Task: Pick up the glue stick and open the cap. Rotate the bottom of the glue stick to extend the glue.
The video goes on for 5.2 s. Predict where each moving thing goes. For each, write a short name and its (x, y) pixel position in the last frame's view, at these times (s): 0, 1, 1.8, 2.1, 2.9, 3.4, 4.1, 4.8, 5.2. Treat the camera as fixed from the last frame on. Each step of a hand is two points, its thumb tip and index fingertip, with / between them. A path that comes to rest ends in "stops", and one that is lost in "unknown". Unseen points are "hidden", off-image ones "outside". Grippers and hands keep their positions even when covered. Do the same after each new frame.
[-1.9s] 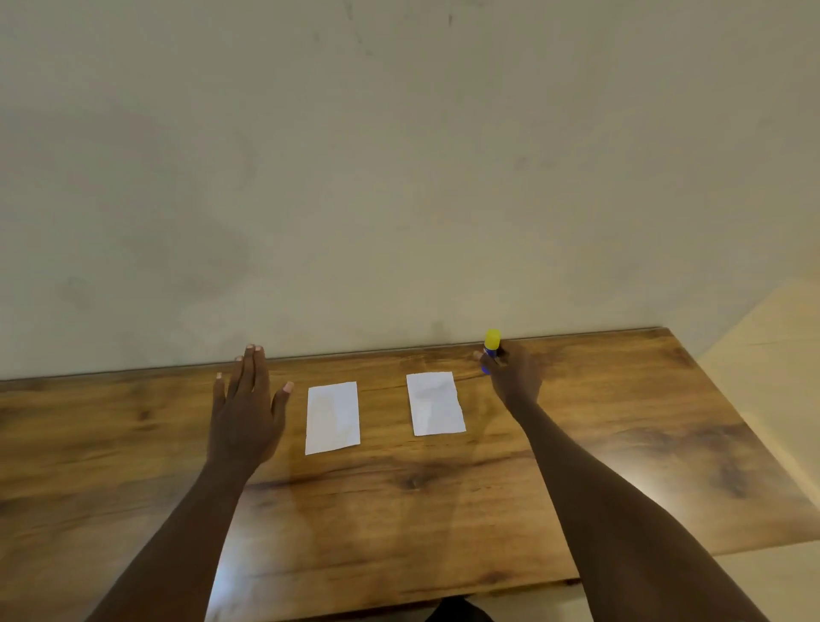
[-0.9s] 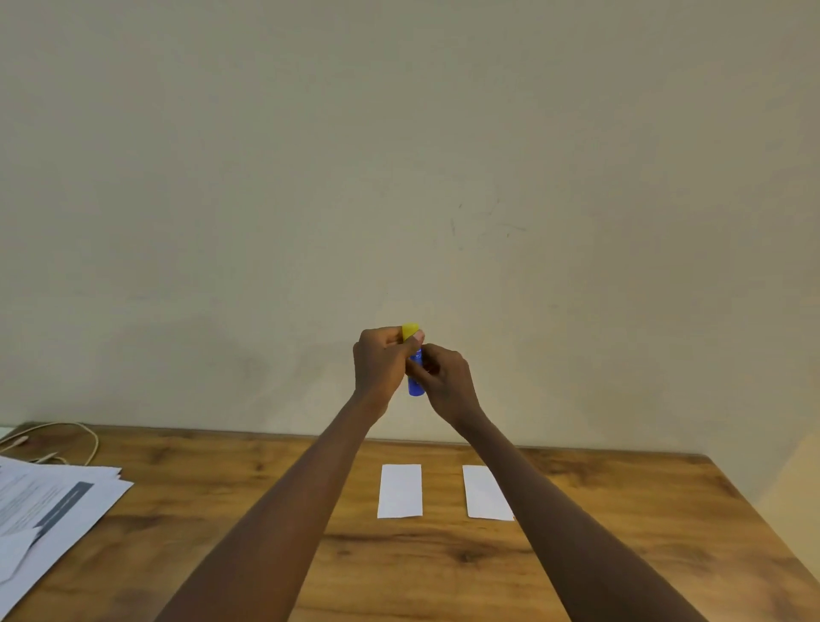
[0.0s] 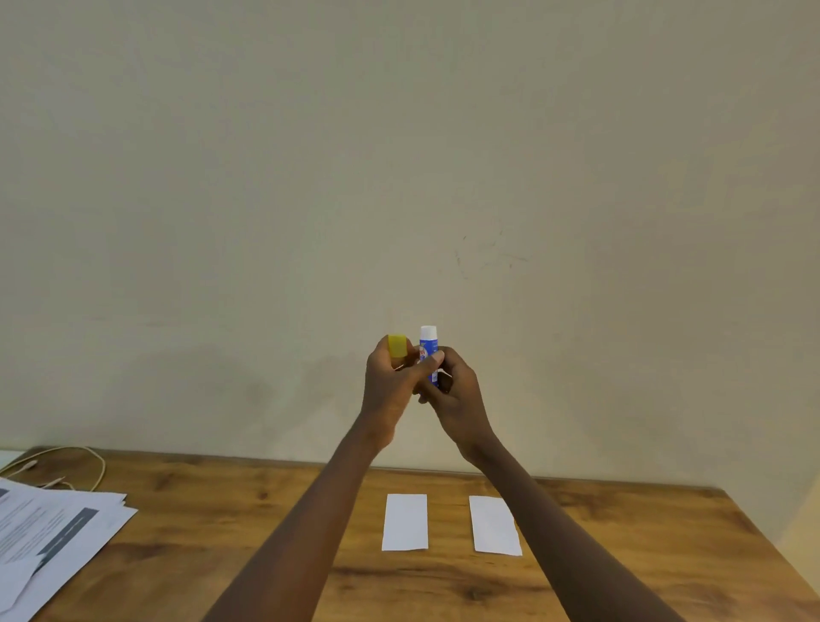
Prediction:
blue glue stick: (429, 351) (422, 335) (432, 329) (435, 326) (436, 323) (443, 331) stops
yellow glue stick cap: (397, 345) (389, 326) (400, 320) (403, 317) (406, 316) (413, 324) (422, 329) stops
left hand: (434, 349)/(420, 352) (424, 329)/(404, 340) (433, 322)/(418, 333) (438, 321)/(421, 335) (440, 317)/(424, 331) (447, 327)/(435, 339) (454, 332)/(437, 345) stops
right hand: (411, 373)/(417, 353) (437, 356)/(411, 360) (439, 350)/(421, 352) (450, 346)/(419, 353) (447, 342)/(421, 348) (459, 347)/(426, 357) (455, 355)/(441, 361) (448, 359)/(438, 362) (453, 359)/(433, 365)

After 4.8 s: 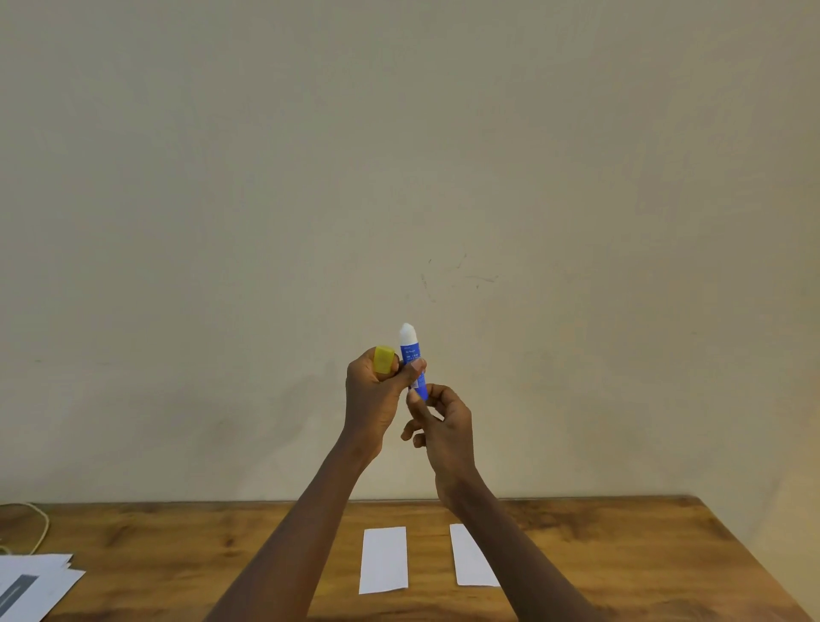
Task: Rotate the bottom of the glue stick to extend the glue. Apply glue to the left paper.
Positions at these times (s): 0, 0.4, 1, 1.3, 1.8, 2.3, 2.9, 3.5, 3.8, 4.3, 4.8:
blue glue stick: (414, 362) (414, 359) (417, 360) (417, 358) (417, 358) (427, 388) (410, 526) (390, 529) (386, 538) (394, 542) (396, 525)
yellow glue stick cap: (383, 360) (386, 359) (389, 360) (389, 358) (391, 361) (395, 389) (375, 531) (356, 570) (354, 568) (362, 564) (368, 566)
left hand: (415, 362)/(401, 376) (418, 361)/(403, 372) (421, 361)/(407, 373) (420, 360)/(406, 373) (423, 363)/(412, 370) (430, 391)/(410, 402) (399, 538)/(389, 529) (361, 575)/(351, 547) (362, 576)/(348, 545) (390, 583)/(353, 539) (397, 583)/(362, 545)
right hand: (416, 389)/(405, 392) (420, 388)/(401, 395) (416, 389)/(407, 391) (413, 391)/(413, 388) (422, 391)/(412, 391) (409, 418)/(438, 391) (394, 550)/(405, 520) (379, 532)/(392, 516) (369, 550)/(384, 532) (386, 576)/(388, 539) (389, 529)/(394, 521)

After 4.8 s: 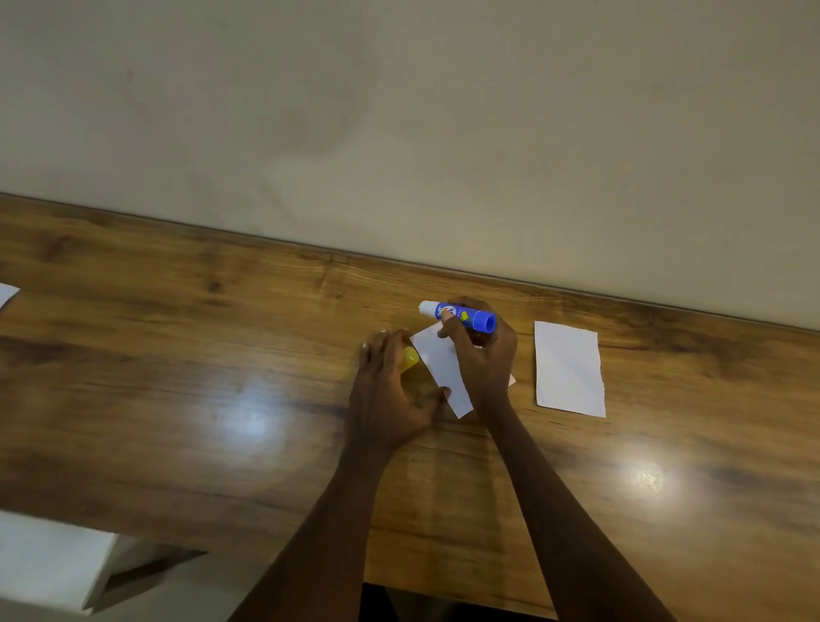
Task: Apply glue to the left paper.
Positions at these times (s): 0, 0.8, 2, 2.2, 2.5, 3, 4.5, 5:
blue glue stick: (459, 315) (451, 329) (478, 351) (462, 335) (451, 324) (431, 352) (457, 324) (453, 329)
yellow glue stick cap: (409, 358) (404, 355) (400, 354) (399, 354) (397, 353) (386, 348) stops
small white paper: (448, 365) (445, 364) (447, 353) (437, 353) (432, 362) (439, 350) (449, 362) (442, 359)
left hand: (449, 387)/(403, 329) (445, 388)/(398, 329) (439, 388)/(394, 327) (436, 380)/(392, 326) (429, 378)/(390, 326) (428, 382)/(373, 318) (417, 369)/(379, 319) (426, 370)/(377, 319)
right hand: (447, 318)/(456, 309) (437, 329)/(448, 330) (445, 367)/(465, 337) (445, 370)/(447, 327) (439, 356)/(433, 317) (416, 350)/(417, 345) (465, 365)/(439, 323) (442, 325)/(437, 320)

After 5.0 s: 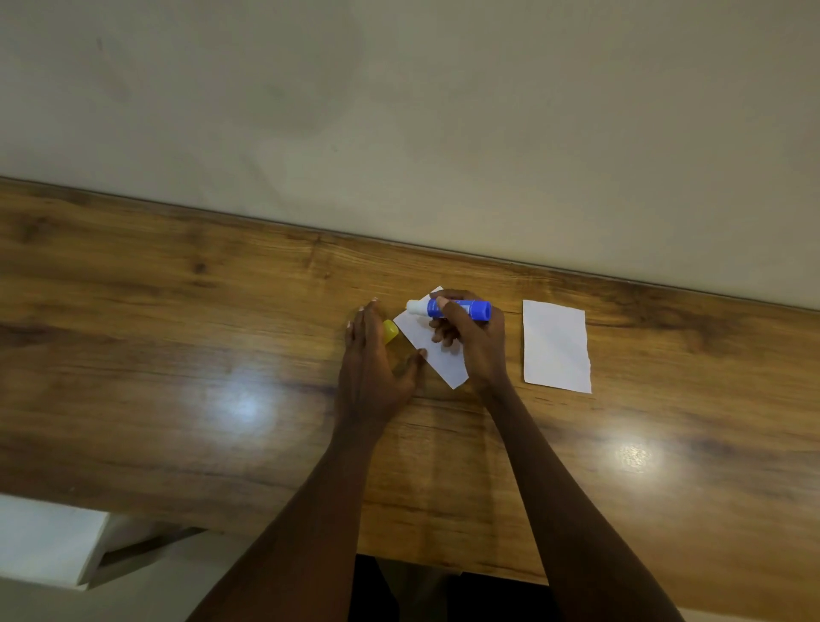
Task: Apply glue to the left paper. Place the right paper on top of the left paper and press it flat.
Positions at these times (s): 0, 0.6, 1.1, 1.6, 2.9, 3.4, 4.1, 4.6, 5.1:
blue glue stick: (451, 309) (452, 319) (506, 303) (448, 323) (474, 316) (502, 314) (530, 296) (764, 383) (743, 403)
yellow glue stick cap: (389, 330) (393, 331) (396, 331) (393, 330) (389, 330) (390, 331) (378, 328) (725, 398) (688, 415)
left hand: (424, 350)/(375, 300) (426, 353)/(377, 302) (428, 354)/(380, 300) (414, 346)/(377, 301) (417, 351)/(373, 301) (416, 351)/(376, 300) (391, 328)/(375, 304) (728, 399)/(698, 348) (680, 413)/(670, 364)
right hand: (441, 305)/(435, 301) (437, 315)/(446, 300) (481, 294)/(499, 278) (452, 353)/(429, 324) (461, 303)/(477, 297) (477, 306)/(490, 291) (504, 307)/(511, 284) (719, 390)/(798, 345) (702, 413)/(761, 368)

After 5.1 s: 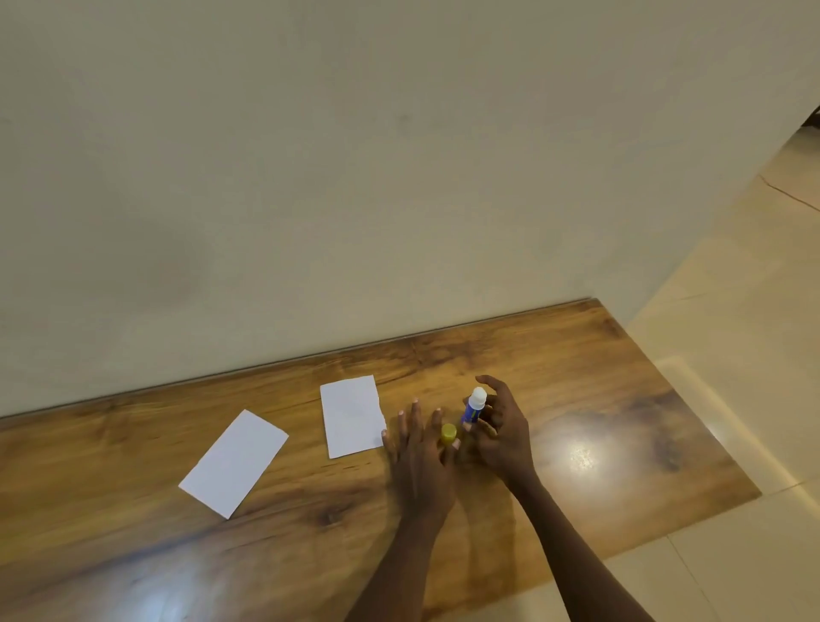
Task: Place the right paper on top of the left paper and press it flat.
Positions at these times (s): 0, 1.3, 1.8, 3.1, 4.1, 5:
small white paper: (352, 415) (268, 412) (287, 434) (262, 453) stops
left hand: (453, 432)/(435, 396) (182, 517)/(165, 502) (219, 491)/(204, 452) (220, 488)/(218, 457) (205, 482)/(205, 457) (210, 480)/(204, 453)
right hand: (465, 426)/(475, 377) (291, 396)/(283, 390) (284, 402)/(275, 404) (273, 422)/(261, 406) (302, 462)/(302, 433) (222, 501)/(226, 475)

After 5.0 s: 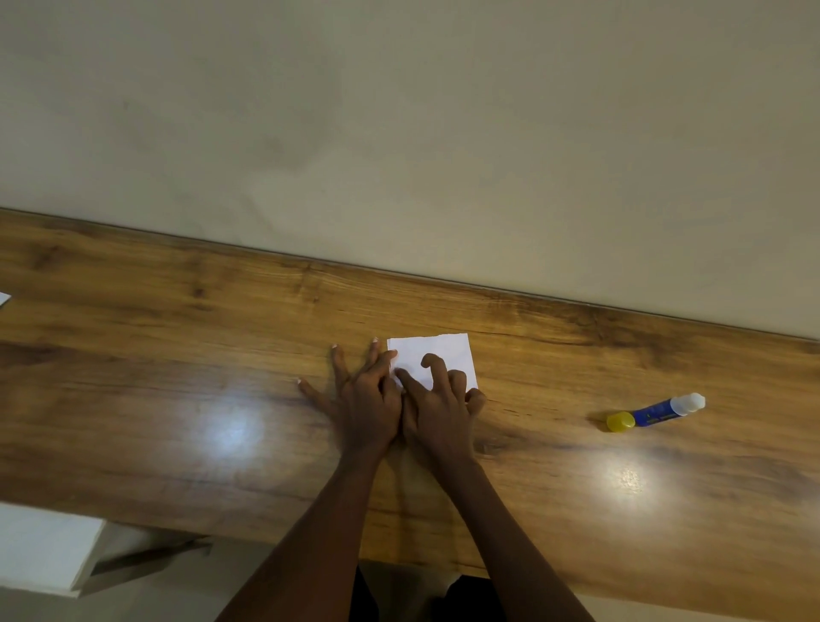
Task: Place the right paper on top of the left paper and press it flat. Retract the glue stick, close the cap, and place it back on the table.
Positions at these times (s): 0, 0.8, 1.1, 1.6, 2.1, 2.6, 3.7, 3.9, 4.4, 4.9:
blue glue stick: (668, 409) (668, 409) (668, 409) (668, 409) (668, 409) (668, 409) (667, 356) (760, 238) hidden hidden
yellow glue stick cap: (620, 421) (620, 421) (620, 421) (620, 421) (620, 421) (620, 421) (568, 330) (568, 196) hidden hidden
small white paper: (432, 362) (428, 361) (426, 360) (440, 363) (477, 348) (487, 354) stops
left hand: (389, 369)/(385, 342) (391, 372)/(387, 344) (392, 374)/(387, 344) (393, 372)/(380, 334) (398, 363)/(376, 331) (439, 383)/(396, 333) (577, 327)/(563, 317) (595, 206)/(581, 193) unknown
right hand: (401, 392)/(402, 370) (456, 358)/(458, 326) (444, 356)/(470, 321) (463, 360)/(468, 366) (462, 376)/(473, 371) (598, 458)/(613, 454) (639, 342)/(652, 325) (721, 230)/(720, 207) unknown

